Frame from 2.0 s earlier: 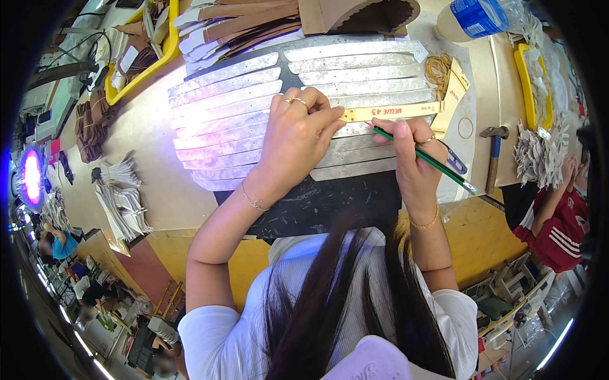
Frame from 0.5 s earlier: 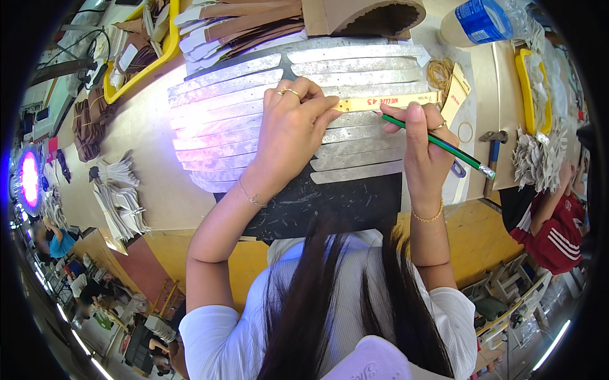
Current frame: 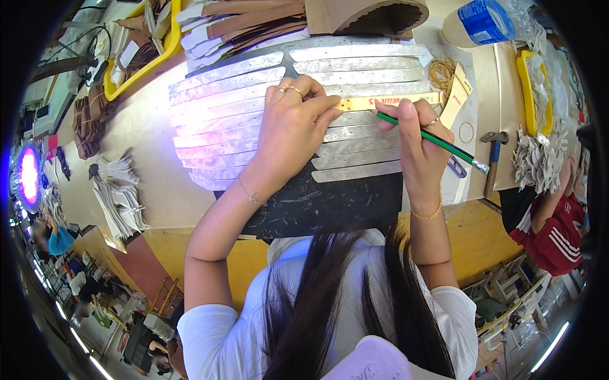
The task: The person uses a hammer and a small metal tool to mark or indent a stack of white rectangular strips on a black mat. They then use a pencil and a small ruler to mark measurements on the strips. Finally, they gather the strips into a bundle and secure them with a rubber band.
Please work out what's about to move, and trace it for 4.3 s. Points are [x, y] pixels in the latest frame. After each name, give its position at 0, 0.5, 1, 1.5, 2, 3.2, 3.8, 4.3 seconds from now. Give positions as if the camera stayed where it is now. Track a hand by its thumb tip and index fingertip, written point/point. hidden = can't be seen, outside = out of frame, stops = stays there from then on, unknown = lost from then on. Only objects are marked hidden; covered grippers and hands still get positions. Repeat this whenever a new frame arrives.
yellow ruler template: [388, 102] [389, 102] [392, 102] [391, 91] [390, 90] [400, 93] [389, 78] [387, 78]
green pencil: [430, 138] [408, 123] [394, 108] [439, 116] [430, 124] [394, 103] [433, 109] [428, 109]
left hand: [337, 114]/[335, 99] [338, 115]/[337, 102] [339, 113]/[339, 104] [338, 101]/[336, 88] [336, 100]/[334, 88] [340, 103]/[338, 94] [335, 86]/[333, 72] [335, 86]/[334, 75]
right hand: [400, 101]/[385, 109] [366, 94]/[378, 117] [353, 89]/[368, 110] [411, 78]/[401, 100] [398, 88]/[393, 107] [355, 83]/[367, 100] [400, 71]/[396, 91] [391, 72]/[391, 94]

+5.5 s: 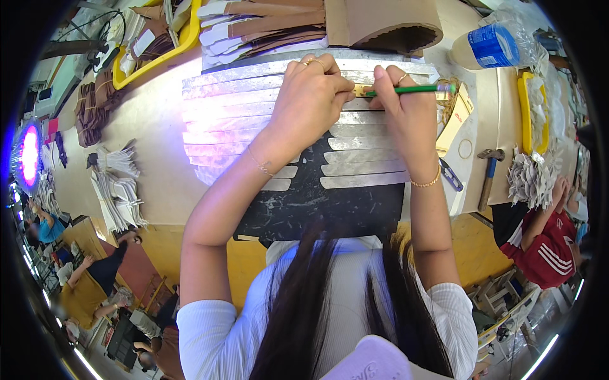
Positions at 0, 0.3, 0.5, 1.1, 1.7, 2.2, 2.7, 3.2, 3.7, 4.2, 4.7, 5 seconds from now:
yellow ruler template: [400, 91] [393, 79] [391, 79] [392, 79] [393, 78] [393, 78] [389, 65] [389, 65] [392, 66] [393, 67] [393, 144] [468, 132]
green pencil: [407, 90] [446, 100] [444, 105] [441, 109] [403, 86] [396, 78] [438, 86] [434, 92] [401, 71] [389, 63] [403, 164] [469, 173]
left hand: [350, 95]/[350, 86] [343, 82]/[340, 70] [340, 82]/[337, 72] [340, 84]/[337, 71] [342, 83]/[340, 72] [342, 82]/[339, 74] [338, 71]/[337, 58] [338, 72]/[337, 59] [338, 72]/[337, 60] [339, 70]/[336, 61] [339, 143]/[347, 128] [272, 175]/[269, 160]
right hand: [375, 71]/[380, 91] [422, 65]/[403, 83] [422, 70]/[402, 87] [418, 75]/[406, 97] [361, 64]/[375, 84] [356, 63]/[371, 83] [405, 48]/[395, 73] [401, 58]/[392, 80] [362, 49]/[371, 71] [354, 48]/[366, 67] [389, 141]/[386, 120] [460, 149]/[471, 138]

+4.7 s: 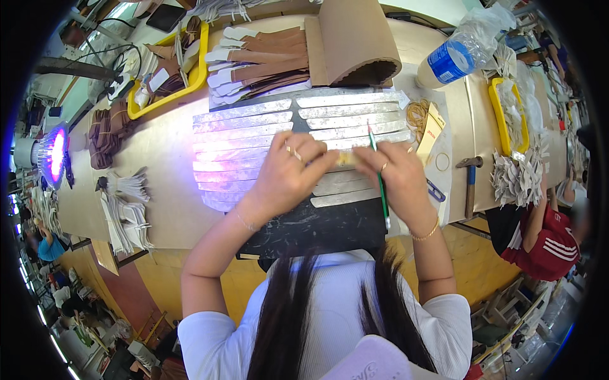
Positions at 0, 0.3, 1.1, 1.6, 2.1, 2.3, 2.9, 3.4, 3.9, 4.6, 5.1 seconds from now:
yellow ruler template: [366, 160] [439, 143] [447, 152] [446, 160] stops
green pencil: [380, 178] [448, 181] [415, 145] stops
bunch of white strips: [238, 152] [238, 152] [238, 152] [247, 202] [248, 203] [245, 185] [248, 190] [245, 178] [245, 173] [244, 164] [246, 163]
bunch of white strips: [352, 138] [352, 138] [352, 138] [362, 194] [364, 192] [362, 173] [363, 186] [366, 167] [367, 153] [370, 150] [364, 150]
left hand: [324, 166]/[330, 152] [270, 198]/[267, 184] [252, 208]/[247, 196] [258, 208]/[257, 203] [259, 201]/[256, 195] [256, 190]/[255, 182] [259, 193]/[258, 184] [261, 181]/[261, 172] [262, 176]/[262, 166] [263, 167]/[264, 155] [265, 165]/[265, 152]
right hand: [366, 160]/[361, 142] [437, 162]/[445, 150] [429, 147]/[417, 124] [353, 203]/[354, 195] [355, 193]/[355, 186] [356, 181]/[356, 172] [353, 190]/[352, 181] [356, 175]/[355, 164] [355, 163]/[354, 149] [355, 158]/[354, 145] [352, 161]/[351, 144]

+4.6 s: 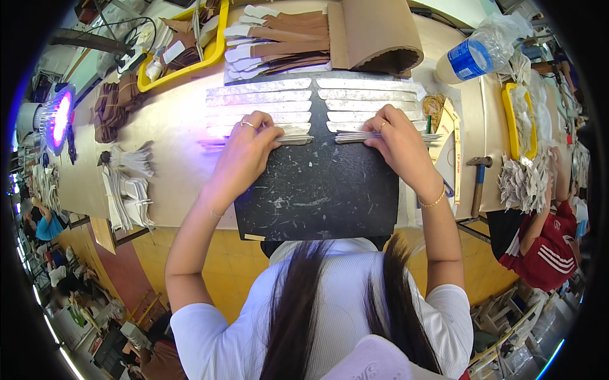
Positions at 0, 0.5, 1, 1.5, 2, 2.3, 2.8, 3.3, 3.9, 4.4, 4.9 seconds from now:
bunch of white strips: [257, 141] [260, 140] [260, 126] [260, 131] [260, 123] [259, 108] [257, 109] [254, 95] [253, 105] [252, 109] [250, 110]
bunch of white strips: [385, 138] [379, 137] [382, 128] [378, 134] [378, 117] [376, 107] [354, 106] [350, 99] [352, 100] [350, 119] [348, 119]
left hand: [275, 146]/[278, 134] [278, 144]/[279, 131] [279, 132]/[281, 117] [280, 135]/[279, 120] [280, 126]/[279, 109] [278, 112]/[280, 95] [267, 115]/[270, 95] [261, 107]/[264, 85] [267, 112]/[271, 89] [268, 114]/[267, 89] [265, 113]/[262, 90]
right hand: [370, 144]/[369, 131] [367, 148]/[367, 130] [366, 135]/[367, 118] [365, 143]/[365, 126] [364, 124]/[364, 106] [359, 115]/[358, 96] [344, 117]/[348, 102] [337, 109]/[339, 90] [336, 113]/[338, 95] [341, 123]/[340, 112] [338, 122]/[334, 102]

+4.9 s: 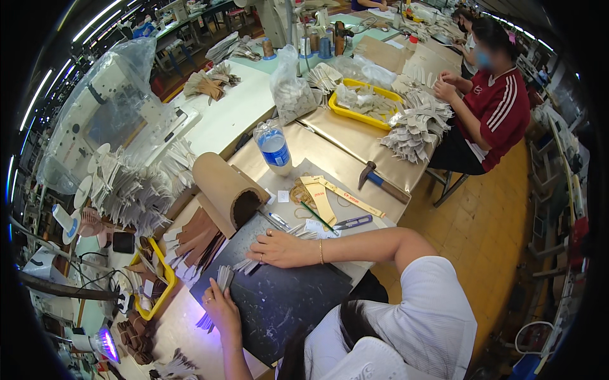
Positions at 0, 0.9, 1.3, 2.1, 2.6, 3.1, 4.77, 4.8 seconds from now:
bunch of white strips: [218, 294] [225, 297] [220, 292] [226, 296] [235, 300] [237, 303] [225, 302] [230, 303]
tan rubber band: hidden hidden hidden hidden hidden [348, 200] [228, 298] [233, 299]
left hand: [226, 290]/[212, 279] [202, 287]/[193, 274] [201, 292]/[196, 277] [239, 300]/[211, 282] [247, 300]/[223, 286] [248, 300]/[228, 288] [248, 295]/[216, 291] [252, 299]/[222, 291]
right hand: [262, 261]/[249, 254] [225, 305]/[203, 286] [226, 302]/[211, 279] [243, 298]/[236, 291] [294, 237]/[290, 227] [346, 201]/[347, 197] [244, 283]/[229, 231] [247, 293]/[227, 240]

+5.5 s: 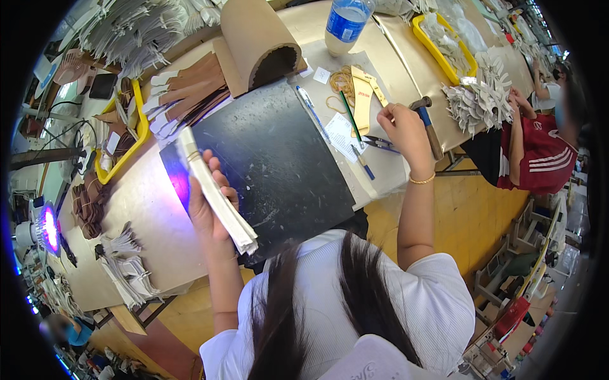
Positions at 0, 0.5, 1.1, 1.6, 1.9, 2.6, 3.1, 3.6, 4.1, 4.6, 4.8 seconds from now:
bunch of white strips: [215, 193] [232, 184] [229, 185] [234, 186] [243, 187] stops
tan rubber band: [192, 155] [220, 150] [218, 160] [218, 154] [228, 154] stops
blue and white pen: [312, 111] [309, 99] [331, 137] [265, 185] [242, 192] [249, 190] [246, 185] [254, 179] [251, 176] stops
left hand: [182, 178]/[203, 151] [207, 166]/[232, 161] [207, 172]/[237, 170] [211, 161]/[240, 165] [222, 160]/[250, 165] [227, 159]/[252, 163] [227, 160]/[255, 164] stops
right hand: [376, 118]/[380, 118] [315, 108]/[321, 102] [401, 118]/[349, 135] [339, 122]/[279, 148] [231, 192]/[248, 186] [233, 186]/[253, 190] [231, 181]/[251, 185] [235, 177]/[255, 179] [234, 173]/[251, 177] [232, 171]/[253, 173] [233, 167]/[255, 171]

